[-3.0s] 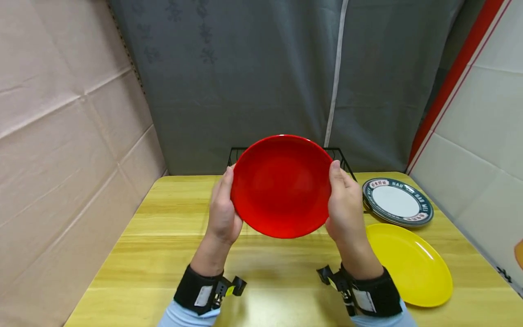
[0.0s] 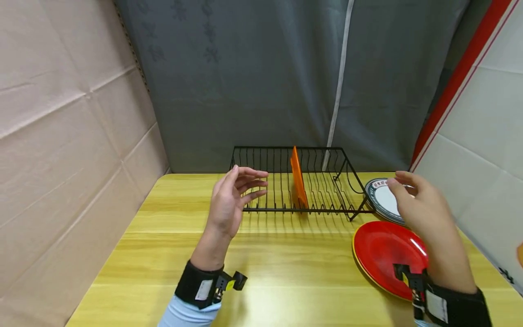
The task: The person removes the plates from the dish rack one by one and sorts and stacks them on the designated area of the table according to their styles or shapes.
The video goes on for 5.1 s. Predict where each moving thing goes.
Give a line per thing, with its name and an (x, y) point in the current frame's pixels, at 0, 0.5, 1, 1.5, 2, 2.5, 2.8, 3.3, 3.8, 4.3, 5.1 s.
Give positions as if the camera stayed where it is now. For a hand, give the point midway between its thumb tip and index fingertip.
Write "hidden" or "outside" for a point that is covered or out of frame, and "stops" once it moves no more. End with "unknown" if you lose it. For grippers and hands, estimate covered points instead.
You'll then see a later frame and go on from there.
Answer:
orange plate: (299, 178) (299, 178) (299, 178) (299, 178) (298, 176) (300, 175) (303, 174) (304, 170) (288, 150) (256, 157) (255, 173)
left hand: (250, 170) (247, 171) (244, 169) (247, 170) (248, 172) (249, 172) (246, 171) (244, 170) (257, 172) (231, 154) (209, 156)
right hand: (403, 178) (347, 164) (336, 168) (311, 178) (300, 187) (305, 190) (308, 189) (308, 184) (296, 183) (279, 193) (303, 183)

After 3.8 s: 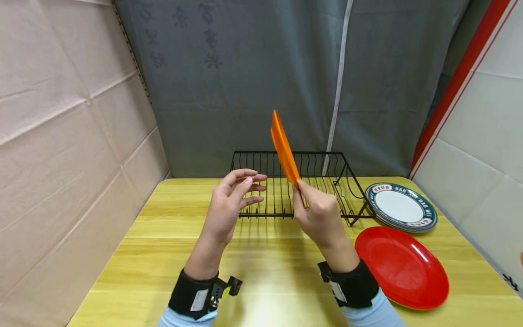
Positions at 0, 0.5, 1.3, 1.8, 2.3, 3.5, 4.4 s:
orange plate: (286, 154) (254, 162) (253, 178) (273, 189) (278, 195) stops
left hand: (256, 177) (230, 158) (208, 160) (232, 165) (238, 170) (243, 172) (242, 171)
right hand: (295, 187) (278, 198) (302, 187) (320, 164) (324, 171) (326, 176) (324, 173)

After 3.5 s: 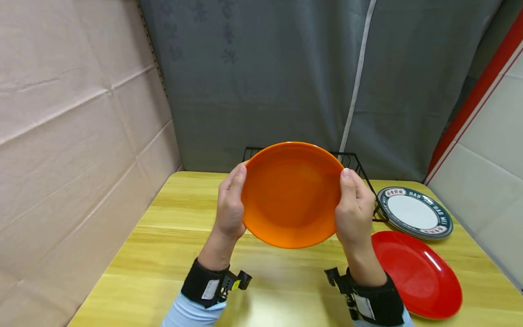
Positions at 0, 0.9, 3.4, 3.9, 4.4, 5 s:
orange plate: (293, 194) (292, 195) hidden hidden (416, 272) (416, 272)

